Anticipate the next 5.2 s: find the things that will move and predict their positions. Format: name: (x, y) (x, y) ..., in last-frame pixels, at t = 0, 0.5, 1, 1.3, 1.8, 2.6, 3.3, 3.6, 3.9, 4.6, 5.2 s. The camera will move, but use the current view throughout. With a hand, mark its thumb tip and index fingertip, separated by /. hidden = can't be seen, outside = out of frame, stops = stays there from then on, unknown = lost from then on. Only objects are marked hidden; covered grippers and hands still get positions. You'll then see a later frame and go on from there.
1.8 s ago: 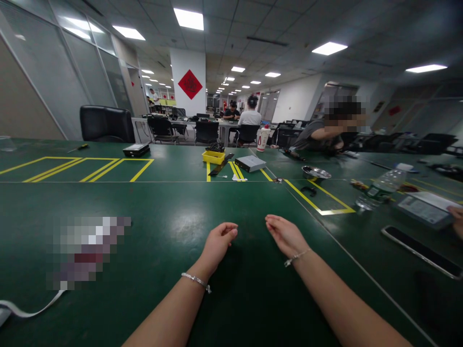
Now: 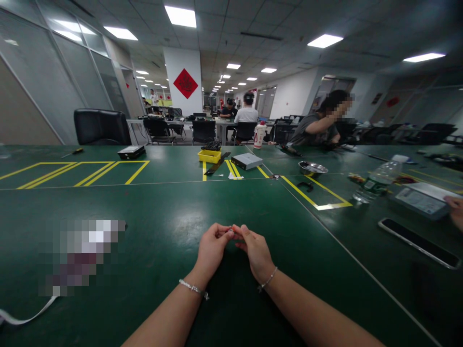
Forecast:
small dark connector body with metal tip: (231, 231) (241, 233) (331, 229) (331, 227) (336, 227) hidden hidden hidden (239, 235) (236, 235) hidden
small orange-red plastic cap: (234, 228) (243, 230) (279, 229) (300, 228) (337, 227) (337, 227) (337, 227) (337, 227) (337, 227) hidden hidden
left hand: (233, 233)/(231, 231) (238, 240)/(239, 233) (231, 239)/(236, 237) (231, 240)/(237, 238) (235, 248)/(238, 229) (238, 250)/(241, 237) (238, 250)/(242, 241) (238, 243)/(242, 236) (241, 237)/(246, 234) (240, 237)/(236, 241) (240, 240)/(230, 242)
right hand: (242, 225)/(232, 227) (248, 226)/(246, 223) (334, 223)/(331, 223) (335, 220)/(334, 219) (243, 239)/(238, 223) (328, 222)/(334, 224) (329, 223)/(329, 222) (288, 217)/(284, 213) (242, 238)/(236, 233) (326, 225)/(325, 224) (298, 215)/(294, 214)

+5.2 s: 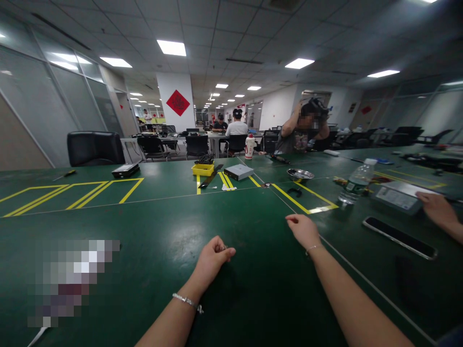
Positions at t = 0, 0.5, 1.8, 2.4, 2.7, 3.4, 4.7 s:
small orange-red plastic cap: hidden (244, 241) hidden hidden (232, 245) (229, 245) hidden
left hand: (234, 250)/(224, 253) (232, 246)/(232, 247) (234, 255)/(232, 253) (233, 251)/(229, 253) (231, 249)/(227, 252) (229, 248)/(225, 253) (231, 257)/(231, 246)
right hand: (288, 221)/(285, 220) (243, 232)/(242, 237) (234, 244)/(233, 246) (232, 241)/(233, 247) (234, 237)/(229, 248) (234, 236)/(226, 246) (314, 216)/(313, 210)

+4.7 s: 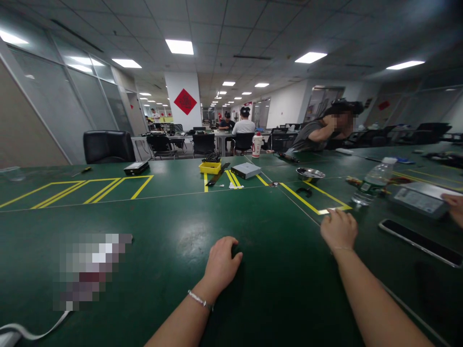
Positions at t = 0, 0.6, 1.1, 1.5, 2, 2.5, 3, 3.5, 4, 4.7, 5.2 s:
small dark connector body with metal tip: hidden (335, 232) hidden hidden hidden (238, 246) (237, 243) (238, 246) (236, 243) (238, 244) (233, 245)
small orange-red plastic cap: hidden (334, 228) (334, 228) (334, 228) (334, 228) (334, 228) hidden hidden hidden (247, 244) (245, 244)
left hand: (239, 255)/(239, 244) (242, 260)/(241, 240) (242, 259)/(241, 243) (241, 258)/(241, 243) (241, 258)/(242, 243) (242, 257)/(242, 249) (236, 244)/(239, 239) (238, 248)/(238, 243) (236, 244)/(239, 239) (236, 240)/(240, 253) (236, 249)/(237, 245)
right hand: (326, 217)/(325, 210) (249, 252)/(241, 240) (332, 223)/(346, 225) (335, 230)/(335, 227) (323, 225)/(320, 222) (238, 250)/(237, 241) (320, 222)/(323, 215) (329, 231)/(327, 234) (264, 231)/(263, 227) (246, 239)/(244, 244) (246, 241)/(245, 239)

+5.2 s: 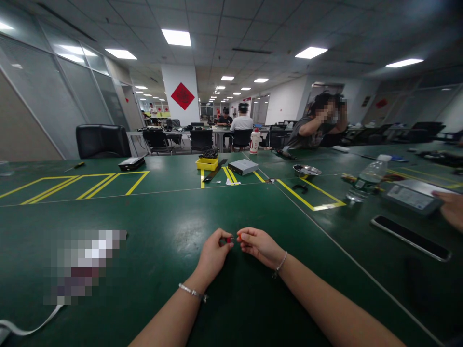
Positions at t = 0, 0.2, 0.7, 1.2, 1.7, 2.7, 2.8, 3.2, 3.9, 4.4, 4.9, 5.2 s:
small dark connector body with metal tip: (227, 240) (227, 242) (226, 243) (229, 242) (224, 243) (239, 240) (261, 224) (320, 226) (322, 223) hidden hidden hidden
small orange-red plastic cap: (238, 239) (239, 241) (239, 241) (234, 241) (229, 240) hidden hidden hidden (323, 222) stops
left hand: (231, 244)/(231, 240) (229, 247)/(230, 242) (227, 247)/(228, 243) (227, 244)/(227, 244) (225, 241)/(223, 245) (234, 250)/(232, 242) (234, 250)/(232, 239) (231, 251)/(231, 243) (230, 250)/(228, 232) (231, 253)/(233, 242) stops
right hand: (240, 236)/(240, 235) (239, 238)/(239, 236) (239, 237)/(237, 237) (233, 240)/(232, 239) (234, 234)/(227, 241) (242, 234)/(241, 233) (264, 223)/(262, 223) (323, 221)/(320, 221) (264, 223)/(259, 214) (308, 218)/(299, 210) (319, 221)/(313, 218) (318, 218)/(315, 216)

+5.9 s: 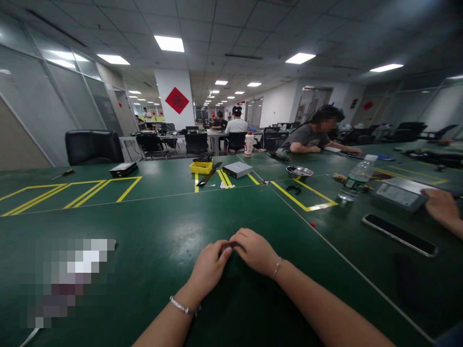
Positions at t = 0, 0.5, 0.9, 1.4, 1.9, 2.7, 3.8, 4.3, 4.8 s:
small dark connector body with metal tip: (231, 245) (223, 245) (221, 246) (222, 245) (225, 247) (222, 244) (309, 222) stops
small orange-red plastic cap: (313, 224) hidden hidden hidden (235, 247) (225, 241) hidden hidden (313, 223)
right hand: (238, 245)/(233, 244) (290, 218)/(290, 208) (309, 223)/(305, 225) (249, 234)/(246, 231) (233, 241)/(234, 244) (230, 237)/(222, 244) (313, 218)/(310, 217) (308, 212)/(308, 209) (234, 257)/(225, 241)

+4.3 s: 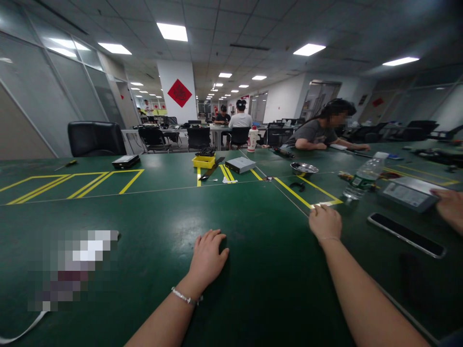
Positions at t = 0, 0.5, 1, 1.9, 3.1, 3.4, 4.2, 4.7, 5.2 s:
small dark connector body with metal tip: (315, 220) (317, 221) hidden hidden (227, 240) (228, 240) (232, 240) (231, 237) hidden
small orange-red plastic cap: hidden (318, 220) (318, 220) (318, 220) hidden hidden (237, 235) (234, 237) (233, 235)
left hand: (225, 249)/(226, 237) (229, 251)/(231, 235) (229, 252)/(231, 237) (230, 247)/(233, 240) (228, 243)/(229, 241) (226, 238)/(229, 240) (230, 243)/(234, 242) stops
right hand: (312, 209)/(312, 206) (235, 252)/(227, 236) (317, 222)/(311, 214) (276, 215)/(271, 212) (309, 218)/(305, 219) (283, 219)/(277, 219) (239, 234)/(236, 234) (236, 238)/(231, 235) (236, 239)/(230, 233)

